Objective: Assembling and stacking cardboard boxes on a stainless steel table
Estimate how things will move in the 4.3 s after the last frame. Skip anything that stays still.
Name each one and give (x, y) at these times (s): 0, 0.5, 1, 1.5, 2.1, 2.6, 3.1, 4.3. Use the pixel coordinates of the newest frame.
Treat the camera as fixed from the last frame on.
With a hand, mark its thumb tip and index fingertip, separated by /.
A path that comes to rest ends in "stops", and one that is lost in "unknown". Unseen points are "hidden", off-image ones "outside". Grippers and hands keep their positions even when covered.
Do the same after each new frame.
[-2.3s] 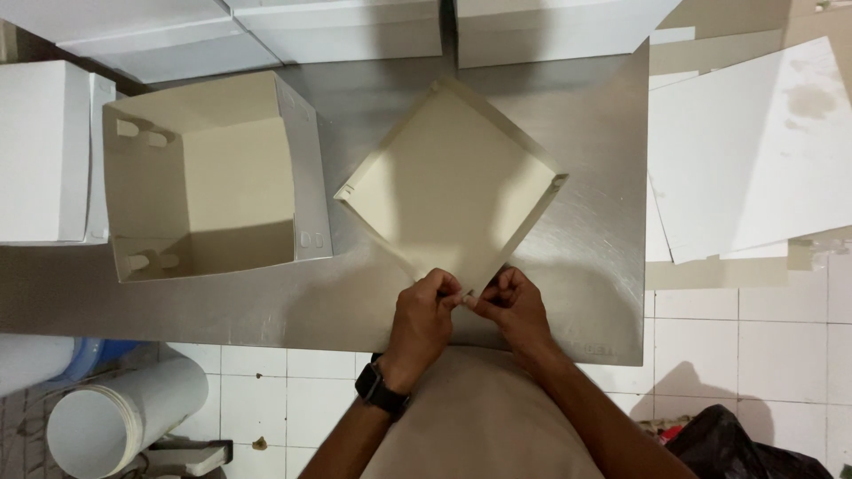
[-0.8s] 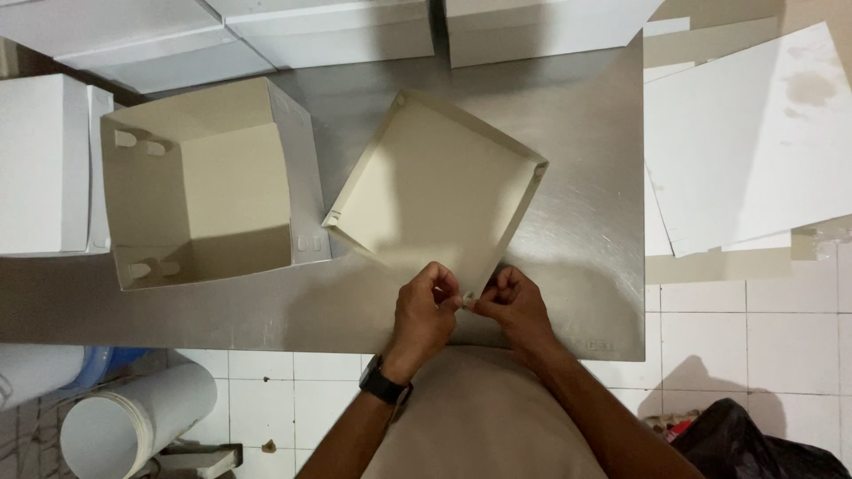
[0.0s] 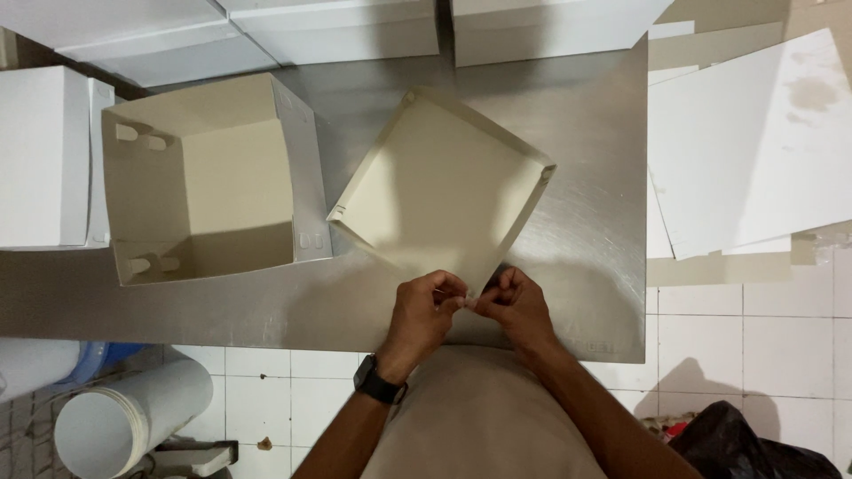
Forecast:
shallow white cardboard box lid: (443, 194) (439, 198) (429, 196) (424, 204) (442, 201) (473, 204) (477, 215) (306, 274)
left hand: (459, 299)/(467, 290) (465, 302)/(468, 294) (458, 299)/(463, 293) (441, 309)/(450, 302) (427, 304)/(436, 292) (410, 315)/(413, 300) (414, 315)/(421, 301) (110, 372)/(134, 298)
right hand: (467, 305)/(499, 288) (467, 306)/(496, 291) (472, 301)/(484, 286) (456, 305)/(454, 315) (451, 301)/(452, 311) (437, 299)/(438, 304) (432, 300)/(444, 306) (433, 209)/(427, 215)

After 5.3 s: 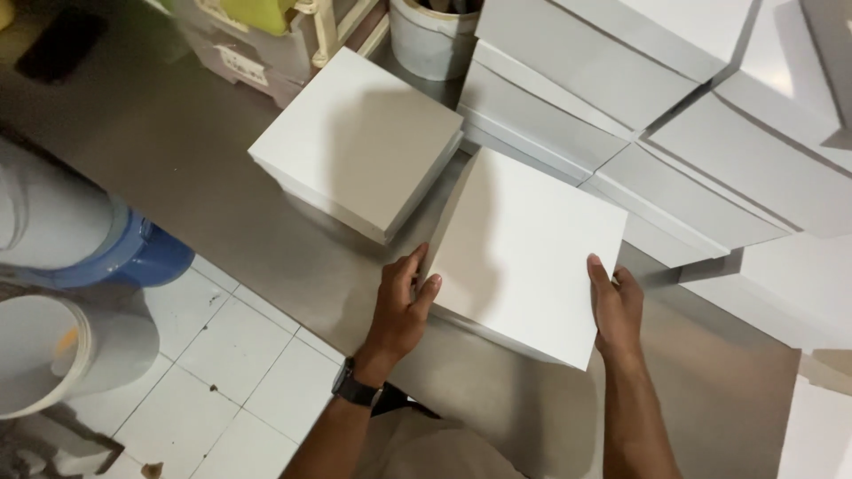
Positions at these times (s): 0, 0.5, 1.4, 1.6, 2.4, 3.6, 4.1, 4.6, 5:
shallow white cardboard box lid: (524, 255) (537, 260) (562, 259) (564, 260) (563, 263) (560, 262) (558, 276) (562, 291) (574, 329)
deep white cardboard box base: (503, 319) hidden hidden hidden hidden (548, 274) (537, 283) (545, 293) (554, 336)
left hand: (436, 283)/(424, 250) (453, 287)/(442, 254) (480, 305)/(464, 266) (482, 307)/(466, 268) (480, 313)/(467, 273) (483, 305)/(465, 269) (478, 291)/(463, 265) (485, 229)/(488, 206) (485, 308)/(495, 286)
right hand: (590, 253)/(594, 261) (605, 263)/(602, 273) (622, 253)/(621, 260) (624, 252)/(621, 260) (622, 263)/(613, 268) (623, 255)/(618, 281) (614, 251)/(620, 256) (599, 234)/(613, 244) (597, 237)/(636, 255)

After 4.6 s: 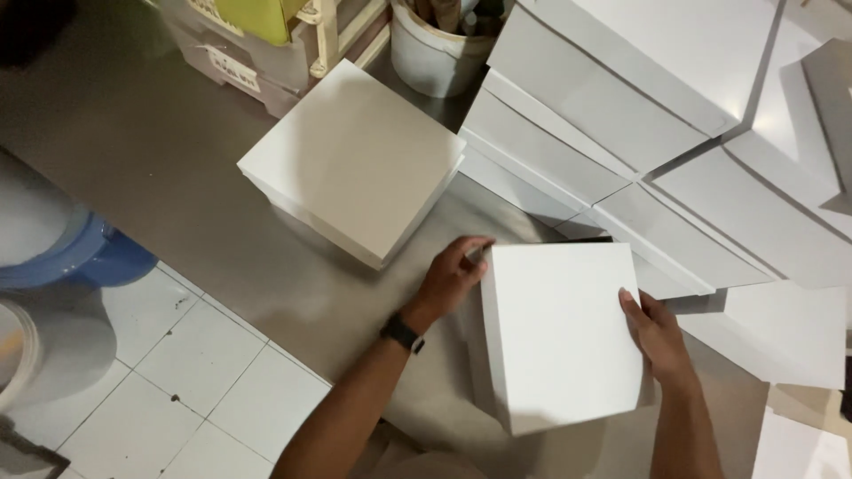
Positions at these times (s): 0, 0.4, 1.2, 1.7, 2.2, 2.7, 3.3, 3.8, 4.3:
shallow white cardboard box lid: (564, 333) (576, 373) (584, 389) (571, 401) (575, 408) (573, 415) (573, 415) (583, 434) (615, 431)
deep white cardboard box base: (549, 335) (556, 381) (555, 382) (538, 399) (538, 405) (539, 410) (538, 411) (542, 425) (592, 422)
left hand: (487, 262)/(490, 238) (486, 347)/(496, 324) (489, 353)/(507, 355) (524, 327)/(531, 293) (539, 310)/(543, 314) (545, 318)/(549, 323) (553, 326)/(557, 329) (538, 343)/(540, 326) (598, 448)/(599, 387)
right hand: (607, 281)/(616, 286) (600, 278)/(638, 299) (594, 281)/(605, 296) (561, 310)/(568, 310) (562, 325)/(568, 322) (556, 329)/(561, 328) (559, 329)/(565, 332) (578, 341)/(585, 304) (652, 473)/(685, 448)

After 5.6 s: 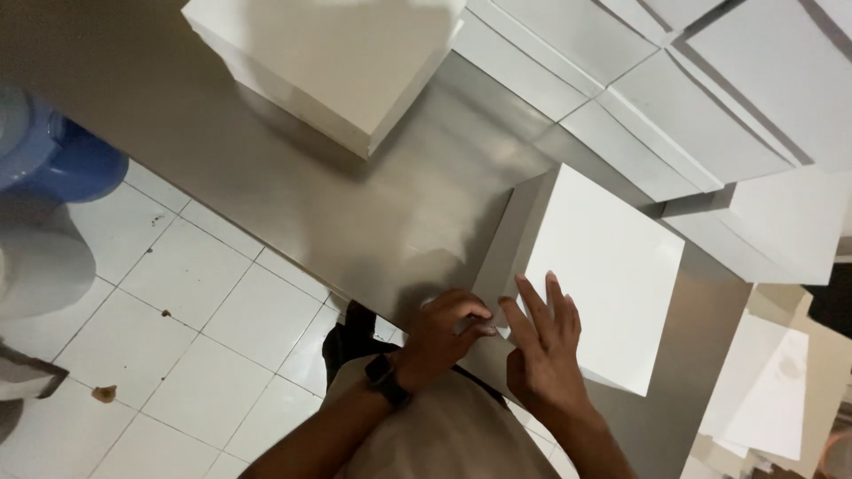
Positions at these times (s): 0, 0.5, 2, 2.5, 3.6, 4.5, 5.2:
shallow white cardboard box lid: (596, 277) (607, 274) (614, 246) (622, 249) (642, 254) (649, 248) (653, 238)
deep white cardboard box base: (562, 279) (571, 274) (580, 252) (586, 253) (612, 258) (623, 255) (627, 246)
left hand: (497, 325)/(486, 316) (507, 320)/(497, 325) (539, 327)/(529, 313) (544, 323)/(533, 312) (579, 316)/(543, 307) (581, 306)/(549, 301) (549, 303)/(547, 289)
right hand: (539, 352)/(505, 301) (532, 340)/(513, 298) (548, 329)/(540, 311) (554, 327)/(544, 311) (567, 333)/(592, 302) (589, 319)/(616, 294) (577, 296)/(589, 282)

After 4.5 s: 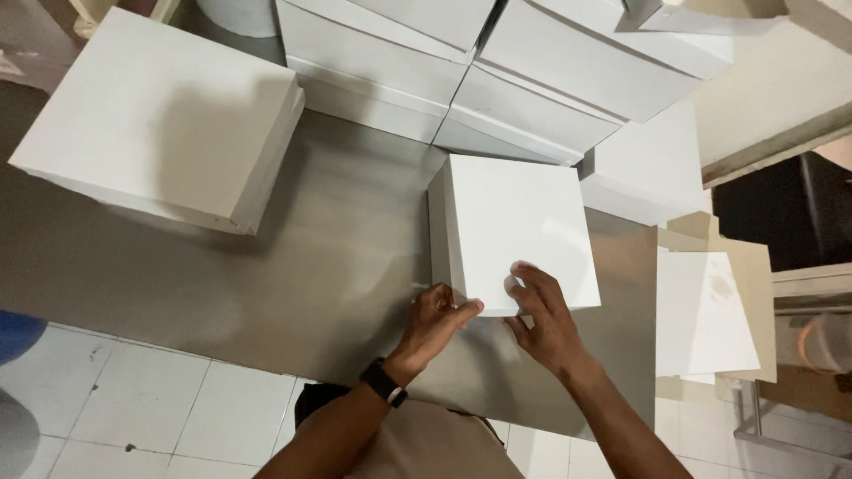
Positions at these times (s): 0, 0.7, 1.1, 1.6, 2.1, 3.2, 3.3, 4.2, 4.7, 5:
shallow white cardboard box lid: (522, 234) (522, 224) (518, 225) (519, 229) (501, 241) (497, 233) (498, 231) (440, 247) (448, 240) (452, 234)
deep white cardboard box base: (503, 247) (505, 239) (501, 240) (505, 242) (493, 250) (496, 251) (497, 250) (442, 267) (450, 262) (453, 256)
left hand: (482, 305)/(456, 310) (464, 310)/(460, 298) (468, 305)/(461, 296) (448, 285)/(434, 270) (478, 270)/(454, 212) (468, 200)/(424, 154) (457, 216)/(412, 164) (383, 260)/(337, 216) (398, 238)/(361, 186) (396, 214)/(357, 180)
right hand: (499, 313)/(506, 285) (470, 299)/(473, 283) (470, 302)/(470, 289) (496, 286)/(503, 264) (529, 269)/(559, 236) (561, 213)/(575, 206) (572, 218)/(578, 217) (552, 312)/(549, 273) (511, 231)/(518, 203) (522, 219)/(525, 197)

